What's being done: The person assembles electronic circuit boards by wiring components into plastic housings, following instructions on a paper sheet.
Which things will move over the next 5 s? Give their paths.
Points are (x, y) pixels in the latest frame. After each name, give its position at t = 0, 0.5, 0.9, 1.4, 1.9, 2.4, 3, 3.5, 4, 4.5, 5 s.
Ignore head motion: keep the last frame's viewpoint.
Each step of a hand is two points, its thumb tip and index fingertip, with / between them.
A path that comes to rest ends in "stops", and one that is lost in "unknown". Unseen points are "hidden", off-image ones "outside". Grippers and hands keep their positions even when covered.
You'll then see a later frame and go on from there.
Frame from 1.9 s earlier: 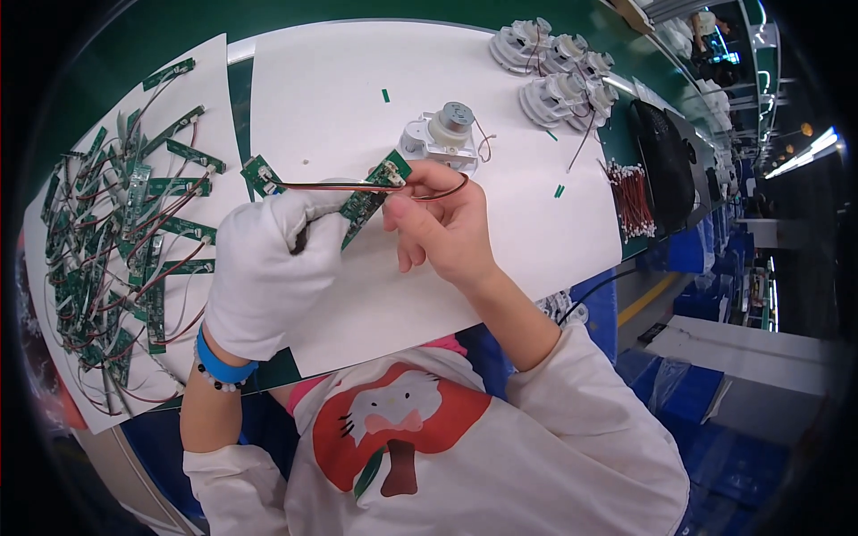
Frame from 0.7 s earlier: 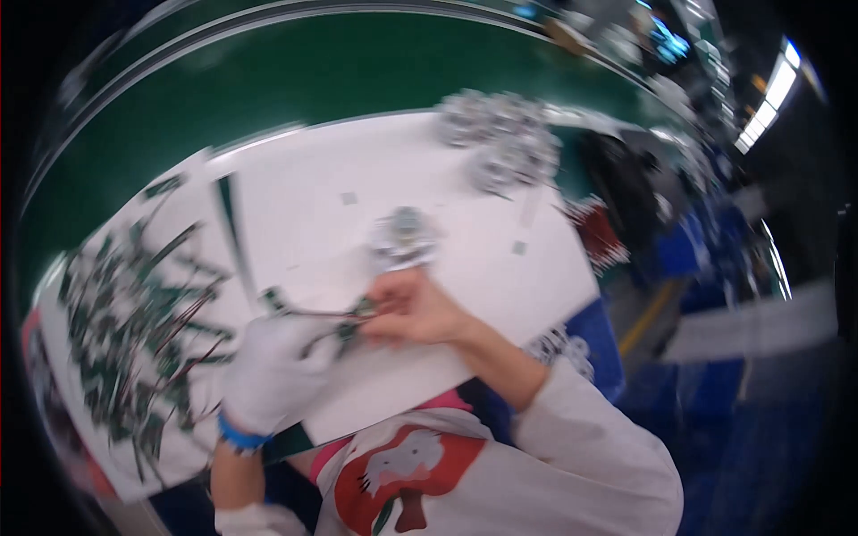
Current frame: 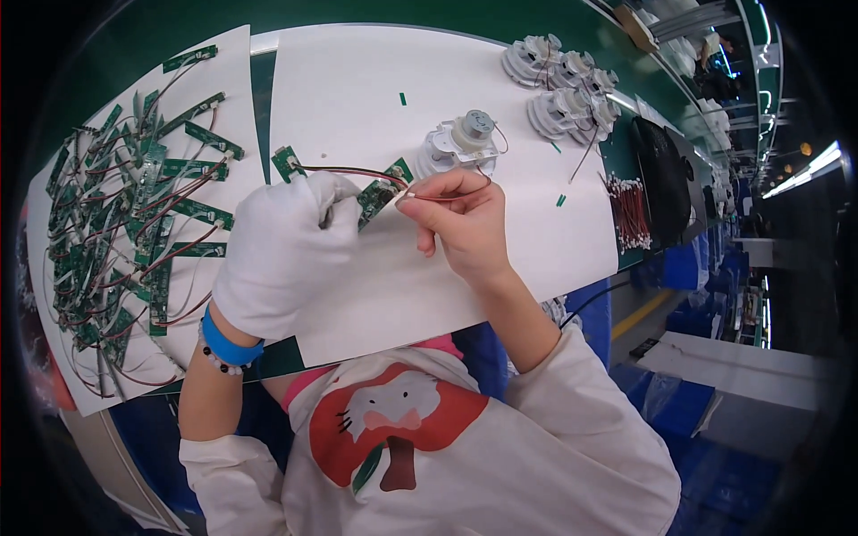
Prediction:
green circuit board with wired small board: (381, 193) (376, 194) (386, 208) (412, 246) (419, 246) (412, 236) (390, 232) (395, 234) (410, 252) (419, 249) (426, 240)
left hand: (341, 200)/(345, 197) (336, 200)/(338, 198) (348, 210)/(351, 215) (373, 240)/(376, 245) (387, 247)/(385, 248) (378, 249)/(385, 244) (350, 236)/(364, 224) (355, 238)/(375, 223) (368, 254)/(373, 256) (376, 255)/(384, 255) (381, 254)/(393, 242)
right hand: (406, 203)/(411, 188) (417, 213)/(412, 200) (488, 246)/(463, 232) (448, 262)/(446, 257) (440, 253)/(449, 252) (426, 247)/(434, 245) (416, 241)/(423, 239) (425, 242)/(435, 213) (426, 267)/(428, 249) (411, 266)/(433, 251) (442, 256)/(434, 228)

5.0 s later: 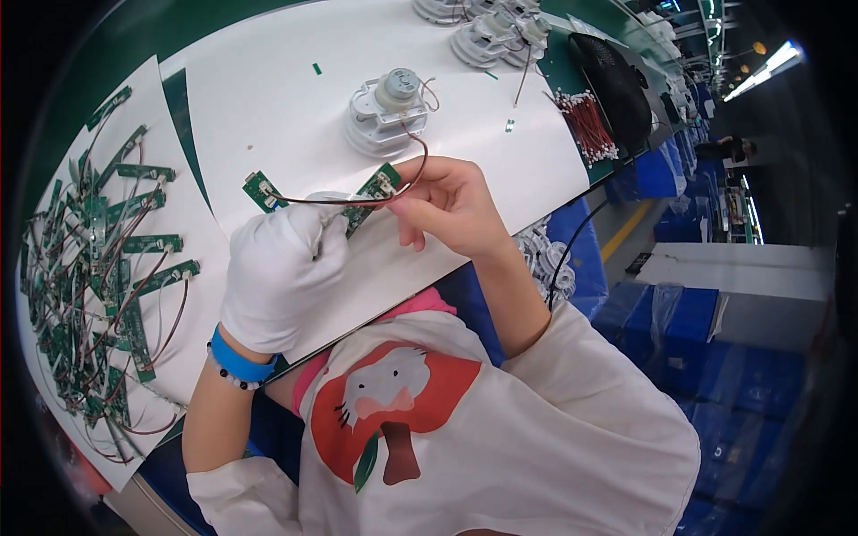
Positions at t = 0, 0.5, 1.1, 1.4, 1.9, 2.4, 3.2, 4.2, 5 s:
green circuit board with wired small board: (370, 196) (362, 194) (354, 195) (352, 194) (347, 184) (341, 178) (279, 166) (283, 174) (335, 159)
left hand: (328, 223)/(335, 207) (328, 219)/(333, 208) (324, 200)/(320, 217) (322, 198)/(317, 211) (317, 194)/(311, 198) (308, 192)/(306, 194) (264, 179)/(268, 147) (281, 176)/(263, 170) (312, 169)/(313, 176)
right hand: (392, 208)/(377, 183) (386, 203)/(372, 183) (425, 90)/(428, 102) (420, 66)/(423, 71) (458, 47)/(433, 38) (520, 65)/(519, 52) (412, 57)/(403, 62) (426, 69)/(433, 70) (455, 64)/(446, 60)

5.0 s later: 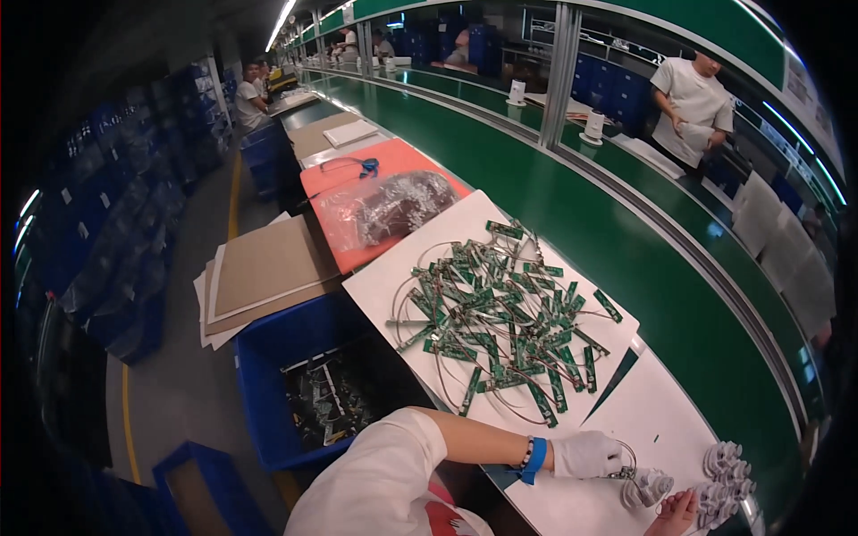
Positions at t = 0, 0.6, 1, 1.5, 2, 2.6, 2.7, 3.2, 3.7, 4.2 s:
green circuit board with wired small board: (623, 473) (631, 473) (635, 473) (628, 481) (635, 456) (636, 457) (636, 458) (637, 459) (640, 461) (646, 469)
left hand: (616, 464)/(610, 466) (626, 463)/(617, 464) (627, 467)/(621, 468) (619, 487)/(613, 490) (623, 457)/(618, 453) (623, 459)/(619, 456) (623, 460)/(618, 457) (623, 462)/(618, 458) (626, 462)/(621, 459) (631, 474)/(627, 468)
right hand: (690, 494)/(690, 488) (706, 504)/(702, 502) (710, 517)/(704, 506) (691, 520)/(705, 511) (667, 467)/(671, 464) (675, 464)/(678, 465) (675, 465)/(679, 466) (654, 486)/(653, 481) (674, 485)/(660, 483) (679, 489)/(668, 488)

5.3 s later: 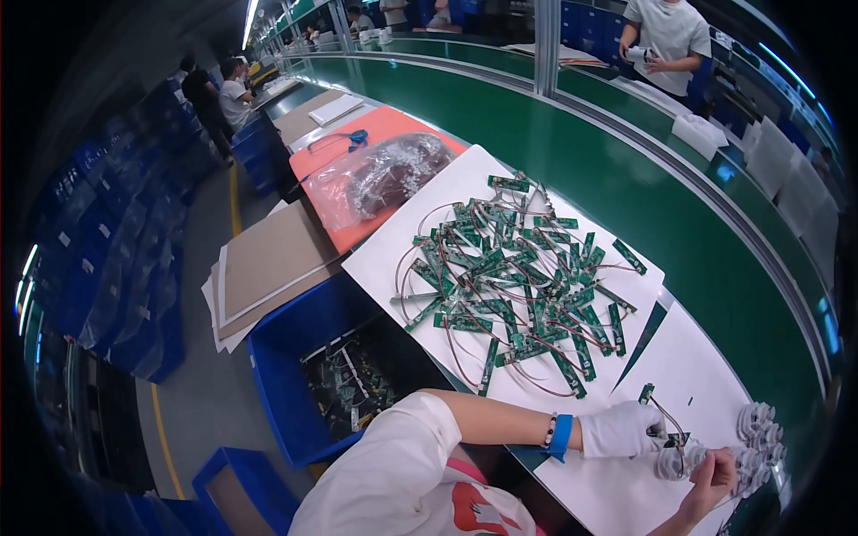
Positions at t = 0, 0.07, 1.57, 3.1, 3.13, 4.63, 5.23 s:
green circuit board with wired small board: (674, 440) (676, 440) (657, 433) (660, 449) (661, 448) (673, 428) (672, 421)
left hand: (655, 443)/(653, 436) (656, 444)/(654, 435) (645, 439)/(653, 429) (635, 451)/(654, 442) (635, 450)/(655, 441) (661, 418)/(662, 414) (669, 410)/(670, 405)
right hand: (714, 456)/(709, 458) (709, 453)/(705, 455) (681, 449)/(686, 448) (673, 457)/(683, 446) (673, 456)/(683, 446) (670, 458)/(717, 415) (709, 444)/(722, 429)

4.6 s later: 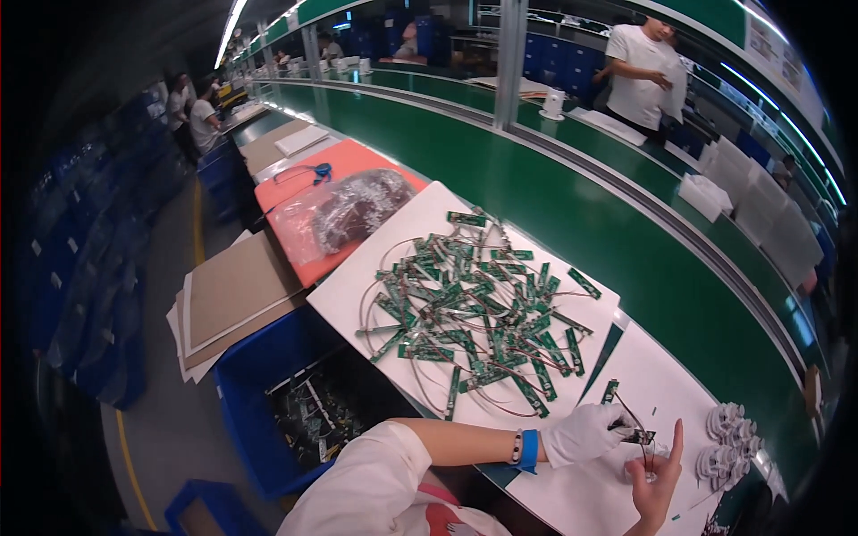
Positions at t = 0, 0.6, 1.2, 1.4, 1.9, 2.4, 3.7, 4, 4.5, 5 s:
green circuit board with wired small board: (639, 437) (639, 430) (638, 428) (639, 427) (639, 429) (640, 428) (656, 411) (660, 361) (643, 352) (643, 352)
white plastic motor housing: (635, 464) (635, 464) (635, 464) (650, 467) (650, 467) (651, 466) (706, 395) (700, 354) (681, 385) (681, 385)
left hand: (628, 430)/(628, 426) (634, 422)/(635, 417) (632, 420)/(633, 417) (632, 420)/(633, 417) (634, 421)/(632, 418) (635, 420)/(634, 419) (626, 401)/(614, 417) (620, 445)/(616, 441) (616, 437)/(616, 429) (616, 436)/(614, 430)
right hand: (642, 465)/(684, 422) (679, 448)/(690, 433) (642, 476)/(670, 435) (642, 475)/(676, 432) (643, 474)/(682, 428) (644, 473)/(683, 429) (700, 395)/(741, 358) (694, 345)/(734, 328) (672, 394)/(711, 370) (720, 456)/(747, 448)

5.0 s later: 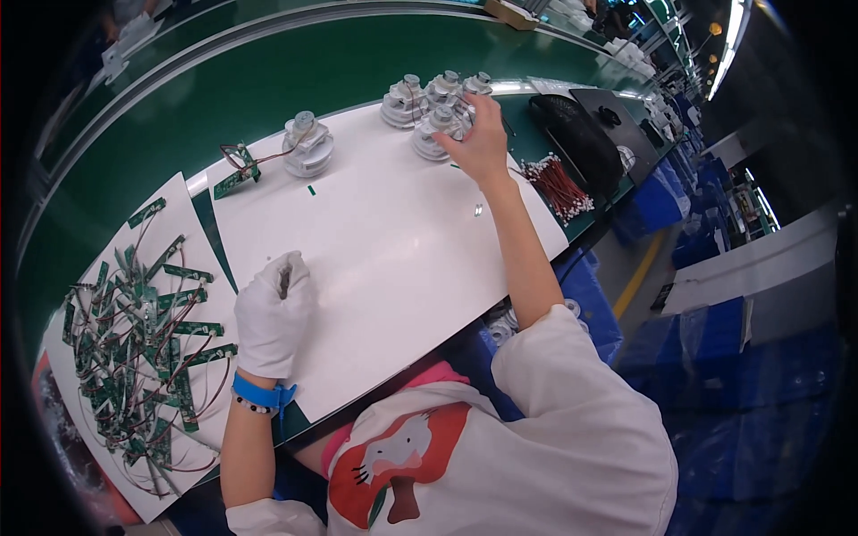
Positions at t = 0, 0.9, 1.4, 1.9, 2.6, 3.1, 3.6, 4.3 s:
green circuit board with wired small board: (186, 399) (186, 399) (251, 348) (319, 298) (355, 268) (347, 251) (349, 246) (380, 231)
white plastic motor housing: (438, 133) (438, 133) (438, 133) (437, 149) (413, 178) stops
left hand: (301, 267)/(297, 263) (295, 269)/(292, 259) (206, 412)/(200, 400) (304, 254)/(303, 268) (342, 291)/(328, 274) (350, 273)/(341, 278) (355, 267)/(348, 272) (370, 252)/(363, 249)
right hand: (442, 132)/(463, 98) (454, 164)/(466, 158) (447, 170)/(452, 177) (403, 182)/(405, 193) (371, 244)/(365, 247) (368, 244)/(366, 242) (372, 242)/(373, 238) (405, 210)/(406, 211)

